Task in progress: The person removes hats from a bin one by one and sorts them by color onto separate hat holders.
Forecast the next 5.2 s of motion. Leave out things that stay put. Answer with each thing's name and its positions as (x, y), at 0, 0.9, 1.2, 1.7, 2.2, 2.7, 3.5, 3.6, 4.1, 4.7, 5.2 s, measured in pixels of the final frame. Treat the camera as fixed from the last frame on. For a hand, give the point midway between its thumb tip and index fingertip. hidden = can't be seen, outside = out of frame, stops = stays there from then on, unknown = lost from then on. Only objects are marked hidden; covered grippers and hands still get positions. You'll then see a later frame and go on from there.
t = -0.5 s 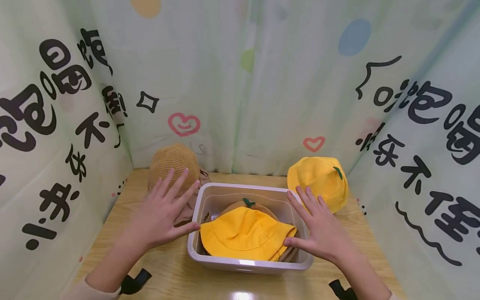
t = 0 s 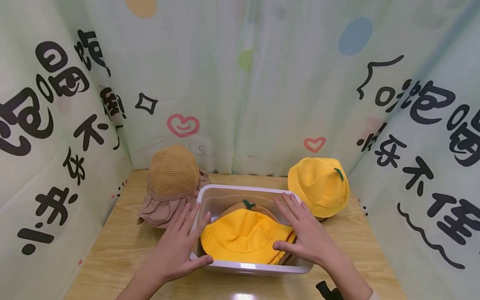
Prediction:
yellow bucket hat with green sprout: (245, 237) (245, 237) (245, 237) (245, 237) (245, 237) (244, 236) (247, 235) (250, 234) (260, 225) (270, 210) (281, 202)
right hand: (279, 220) (262, 220) (261, 223) (265, 226) (266, 229) (268, 221) (269, 214) (270, 213) (279, 206) (290, 193) (302, 187)

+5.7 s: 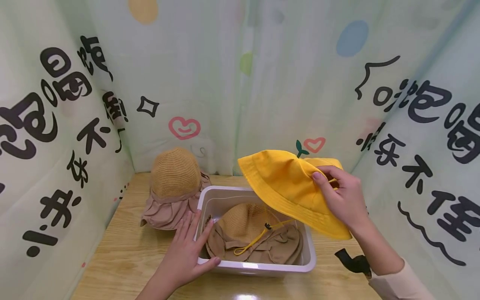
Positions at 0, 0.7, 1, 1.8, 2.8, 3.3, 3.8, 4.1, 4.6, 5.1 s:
yellow bucket hat with green sprout: (295, 189) (312, 177) (320, 170) (347, 150) (382, 145) (378, 150) (357, 159) (353, 160) (344, 156) (339, 157)
right hand: (317, 174) (339, 160) (349, 154) (387, 134) (438, 129) (425, 135) (393, 143) (389, 144) (378, 142) (368, 143)

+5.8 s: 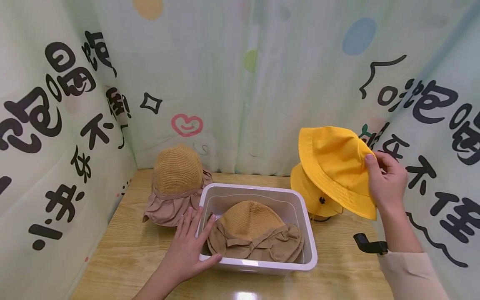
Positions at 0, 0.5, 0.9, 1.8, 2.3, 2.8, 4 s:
yellow bucket hat with green sprout: (339, 167) (361, 143) (353, 151) (334, 160) (330, 165) (326, 170) (320, 177)
left hand: (226, 233) (226, 233) (227, 233) (313, 161) (332, 165) (333, 173) (326, 186)
right hand: (371, 153) (394, 132) (376, 138) (358, 146) (353, 151) (347, 156) (341, 156)

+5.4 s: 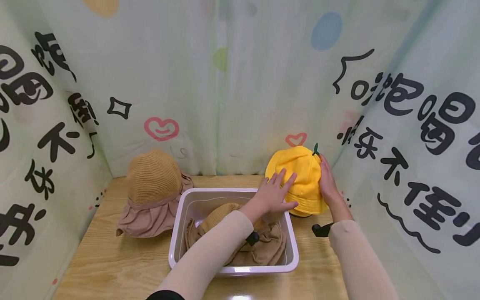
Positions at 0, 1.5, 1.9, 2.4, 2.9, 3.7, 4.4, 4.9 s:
left hand: (302, 187) (319, 172) (319, 172) (318, 171) (298, 161) (268, 165) (255, 185) (255, 203)
right hand: (326, 157) (309, 179) (311, 180) (313, 179) (313, 183) (290, 207) (271, 232) (271, 235)

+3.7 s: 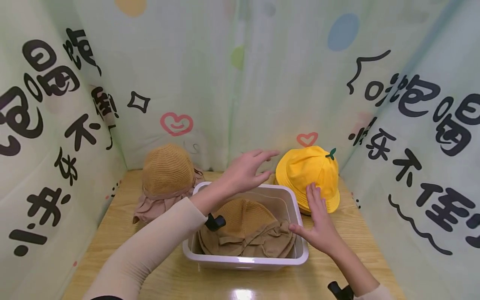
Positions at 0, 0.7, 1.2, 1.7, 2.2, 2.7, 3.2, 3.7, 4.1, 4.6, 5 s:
tan woven hat with brown fabric brim: (246, 229) (246, 229) (246, 229) (246, 229) (246, 229) (246, 229) (251, 223) (250, 222) (248, 223) (246, 218) (251, 210)
left hand: (282, 162) (268, 182) (267, 200) (272, 215) (276, 219) (274, 219) (273, 209) (270, 206) (268, 207) (273, 203) (275, 201)
right hand: (303, 204) (283, 228) stops

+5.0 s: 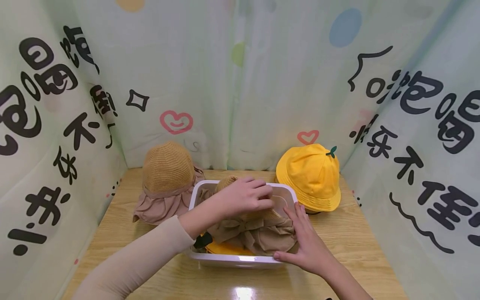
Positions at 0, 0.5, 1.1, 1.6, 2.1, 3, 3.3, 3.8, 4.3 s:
tan woven hat with brown fabric brim: (245, 216) (242, 204) (226, 176) (196, 149) (171, 152) (165, 164) (169, 163) (171, 150) (177, 150)
left hand: (275, 200) (270, 193) (244, 161) (213, 132) (184, 134) (181, 139) (180, 132) (172, 133) (188, 132)

